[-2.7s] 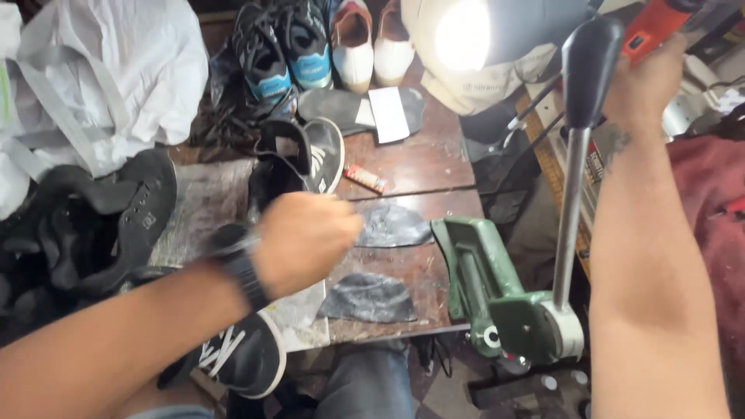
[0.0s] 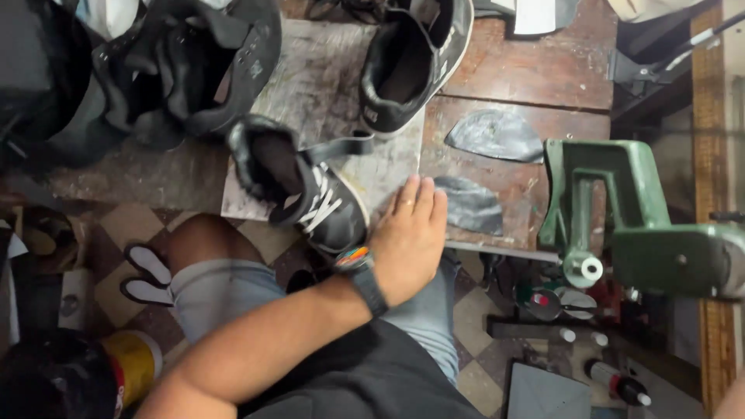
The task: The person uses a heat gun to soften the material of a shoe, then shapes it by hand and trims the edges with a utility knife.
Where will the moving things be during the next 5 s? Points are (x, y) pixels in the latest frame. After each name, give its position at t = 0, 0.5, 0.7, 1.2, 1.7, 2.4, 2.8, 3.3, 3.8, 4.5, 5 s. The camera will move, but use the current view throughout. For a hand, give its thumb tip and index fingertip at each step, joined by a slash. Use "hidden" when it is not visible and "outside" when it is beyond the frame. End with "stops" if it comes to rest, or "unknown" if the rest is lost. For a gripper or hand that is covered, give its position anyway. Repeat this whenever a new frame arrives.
orange heat gun: hidden hidden hidden (605, 331) (539, 249) (540, 250) (593, 288) (591, 233) (371, 213) (350, 193) (433, 155)
black sneaker with white laces: (303, 192) (293, 192) (288, 189) (287, 222) (283, 220) (283, 221) (284, 224) (268, 229) (225, 251) (284, 231) (278, 233)
left hand: (439, 220)/(439, 191) (299, 243)/(271, 207) (299, 251)/(304, 228) (255, 254)/(280, 250) (273, 277)/(277, 253) (267, 279)/(290, 272) (270, 279)/(293, 272) (272, 283)/(285, 277) (197, 257)/(213, 238) (250, 212)/(223, 126) (244, 215)/(222, 129)

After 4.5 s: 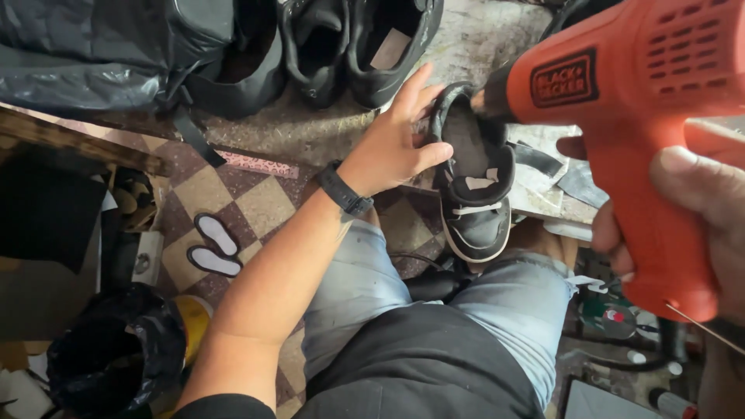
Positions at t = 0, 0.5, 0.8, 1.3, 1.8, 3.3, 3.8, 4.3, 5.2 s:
orange heat gun: (634, 116) (663, 106) (629, 117) (618, 130) (608, 137) (614, 128) (703, 169) outside outside
left hand: (447, 151)/(429, 66) (452, 150)/(428, 68) (447, 153)/(424, 70) (450, 151)/(405, 78) (449, 149)/(412, 84) (450, 147)/(418, 85) (454, 149)/(421, 93) (450, 148)/(424, 96) (446, 151)/(425, 100)
right hand: (662, 157)/(577, 147) (693, 130)/(613, 134) (660, 140)/(587, 143) (654, 136)/(580, 136) (631, 147)/(586, 149) (673, 153)/(602, 141) unknown

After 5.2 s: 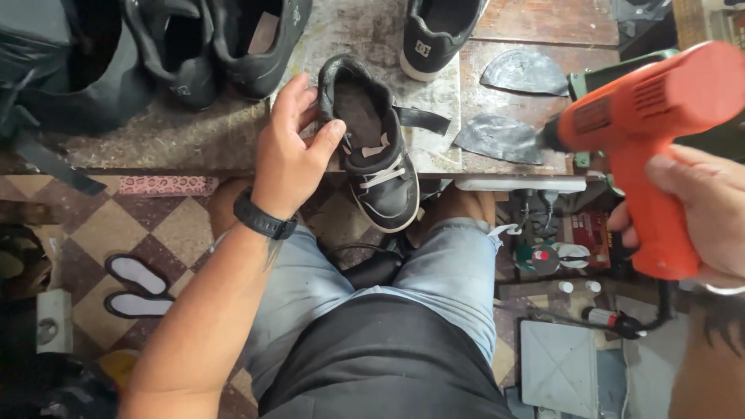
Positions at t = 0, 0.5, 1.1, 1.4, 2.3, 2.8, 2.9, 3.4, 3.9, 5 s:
orange heat gun: (640, 140) (628, 130) (569, 100) (462, 77) outside outside outside outside (568, 6) (568, 6)
dark half-moon heel patch: (501, 139) (501, 139) (501, 139) (501, 139) (493, 130) (482, 138) (480, 138) (462, 139) (428, 155) (467, 80)
left hand: (338, 125)/(305, 76) (337, 125)/(306, 76) (335, 125)/(303, 77) (337, 126)/(300, 77) (517, 197)/(536, 144) (522, 165)/(525, 170) (525, 159)/(533, 158) (434, 128)/(439, 107) (395, 157)/(394, 127) (343, 84)/(331, 33)
right hand: (650, 166)/(620, 175) (642, 152)/(608, 157) (578, 157)/(523, 123) (490, 98)/(443, 109) outside/(661, 45) (580, 35)/(612, 12) (566, 33)/(600, 13) (558, 37)/(612, 1) (449, 152)/(452, 142) (474, 83)/(472, 71)

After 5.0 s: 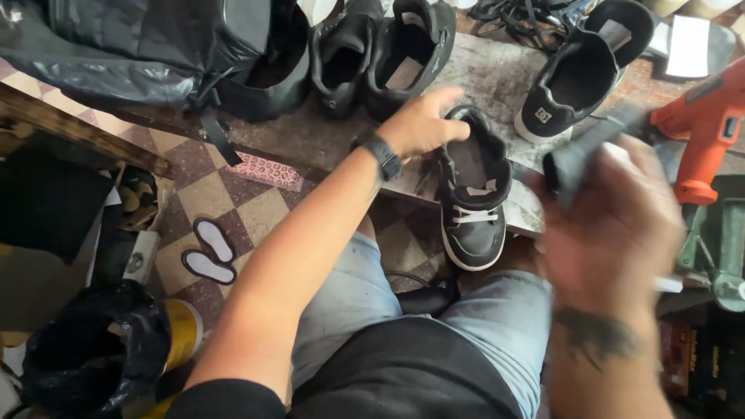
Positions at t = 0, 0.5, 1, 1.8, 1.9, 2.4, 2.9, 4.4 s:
black sneaker with white laces: (474, 189) (461, 193) (464, 184) (479, 193) (478, 194) (477, 196) (479, 196) (484, 201)
dark half-moon heel patch: (582, 157) (462, 156) (445, 172) (438, 170) (437, 170) (436, 173) (439, 170) (444, 178)
left hand: (459, 132)/(459, 89) (442, 178)/(421, 131) (419, 179)/(425, 141) (411, 154)/(431, 140) (403, 157)/(426, 148) (413, 158)/(425, 168) (412, 145)/(428, 155) (417, 160)/(422, 153)
right hand: (591, 162)/(592, 152) (477, 157)/(475, 148) (462, 175)/(461, 166) (454, 175)/(455, 167) (453, 175)/(454, 167) (449, 178)/(453, 168) (440, 187)/(459, 169) (462, 184)/(469, 186)

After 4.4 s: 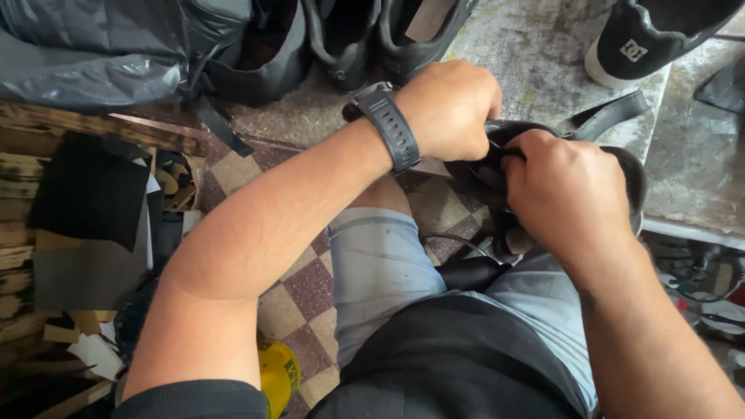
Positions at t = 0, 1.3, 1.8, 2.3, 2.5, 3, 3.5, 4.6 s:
dark half-moon heel patch: (495, 157) (501, 161) (500, 161) (501, 165) (501, 161) (506, 170) (501, 176) (487, 178)
left hand: (456, 135)/(463, 128) (454, 142)/(438, 154) (455, 145)/(440, 158) (449, 147)/(440, 164) (454, 150)/(442, 160) (453, 145)/(443, 162) (452, 155)/(445, 169) (445, 166)/(448, 164)
right hand: (518, 161)/(527, 161) (523, 169)/(519, 154) (519, 168)/(519, 157) (523, 170)/(519, 154) (519, 171)/(520, 156) (537, 173)/(531, 159) (522, 200)/(520, 167) (511, 203)/(514, 169)

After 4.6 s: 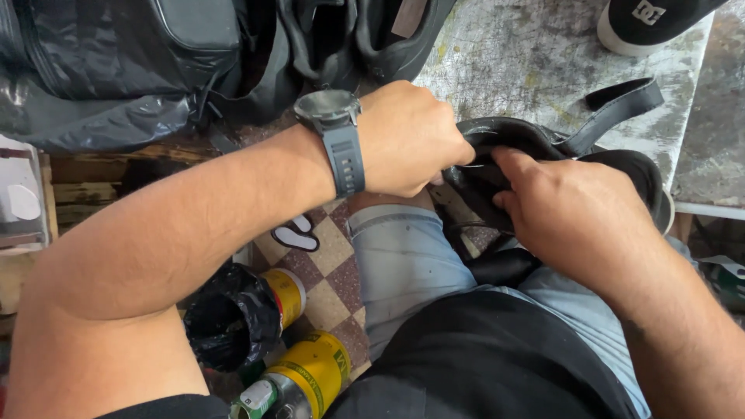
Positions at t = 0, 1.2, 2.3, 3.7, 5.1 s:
dark half-moon heel patch: (480, 175) (487, 169) (473, 183) (474, 193) (483, 195)
left hand: (434, 166)/(436, 163) (439, 165)/(436, 176) (433, 151)/(451, 164) (442, 160)/(448, 177) (453, 170)/(470, 167)
right hand: (508, 199)/(509, 161) (512, 203)/(508, 149) (491, 174)/(493, 176) (491, 178)/(502, 198) (523, 196)/(495, 182)

